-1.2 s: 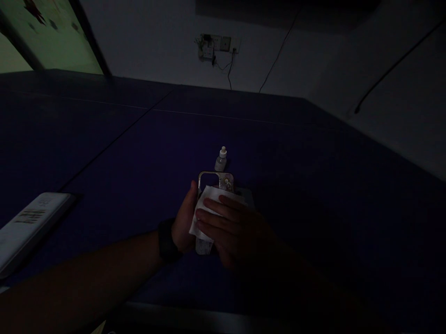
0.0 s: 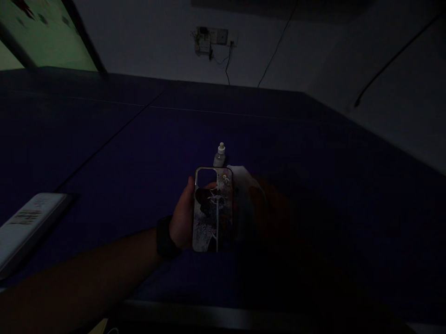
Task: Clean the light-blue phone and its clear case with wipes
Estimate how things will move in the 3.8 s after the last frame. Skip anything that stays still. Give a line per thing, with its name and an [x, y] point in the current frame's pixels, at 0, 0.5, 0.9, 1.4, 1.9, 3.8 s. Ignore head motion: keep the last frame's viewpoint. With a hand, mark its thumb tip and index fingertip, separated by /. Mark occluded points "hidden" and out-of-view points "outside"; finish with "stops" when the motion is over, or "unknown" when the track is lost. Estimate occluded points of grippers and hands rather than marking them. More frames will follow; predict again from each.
white wipe: [241, 183] [230, 178] [254, 172] [240, 178] [239, 178] [221, 184]
right hand: [249, 187]/[236, 176] [239, 202]/[220, 188] [267, 182]/[251, 169] [250, 189]/[235, 173] [249, 184]/[233, 173] [232, 197]/[212, 183]

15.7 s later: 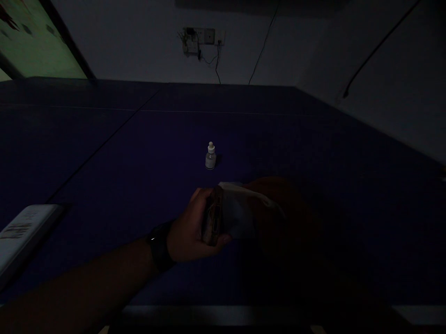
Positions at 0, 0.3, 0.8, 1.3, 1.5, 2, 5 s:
clear printed phone case: [213, 216] [212, 221] [213, 229] [213, 226] [213, 222] [215, 221] hidden
white wipe: [247, 193] [223, 199] [222, 210] [225, 208] [225, 202] [234, 225] [217, 210]
left hand: [228, 244]/[224, 193] [228, 245]/[226, 199] [228, 248]/[229, 200] [229, 247]/[230, 202] [231, 244]/[230, 198] [229, 243]/[229, 202] unknown
right hand: [246, 205]/[233, 196] [237, 216]/[219, 208] [237, 219]/[222, 226] [241, 229]/[222, 228] [240, 213]/[221, 214] [236, 207]/[226, 220] [229, 246]/[205, 227]

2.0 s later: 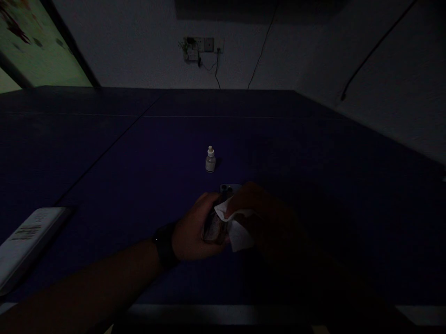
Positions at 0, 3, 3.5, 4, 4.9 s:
white wipe: [234, 224] [217, 210] [214, 210] [229, 187] [210, 208]
right hand: [236, 207]/[227, 219] [230, 243]/[207, 226] [220, 243]/[201, 229] [247, 190]/[228, 185] [226, 253]/[197, 230]

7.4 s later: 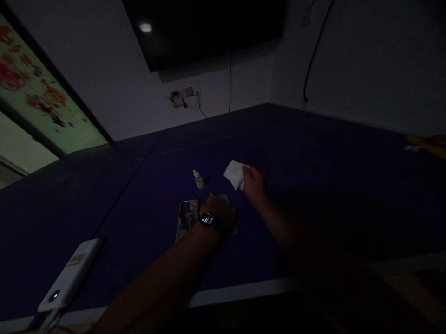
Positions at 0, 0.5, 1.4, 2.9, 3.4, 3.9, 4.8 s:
white wipe: [236, 174] [234, 175] [227, 182] [197, 202] [207, 189] [196, 199] [205, 195]
light-blue phone: [227, 212] [215, 206] [195, 214] [203, 221] [200, 218] [205, 226] [205, 222]
left hand: [235, 206]/[214, 195] [207, 187]/[223, 198] [182, 199]/[206, 200] [187, 201]/[203, 197] [187, 199]/[207, 201] [194, 202]/[208, 204] [188, 202]/[211, 208]
right hand: [242, 166]/[238, 173] [240, 167]/[237, 171] [229, 182]/[231, 181] [210, 214]/[194, 210] [216, 199]/[203, 196] [205, 214]/[190, 205] [208, 194]/[204, 191]

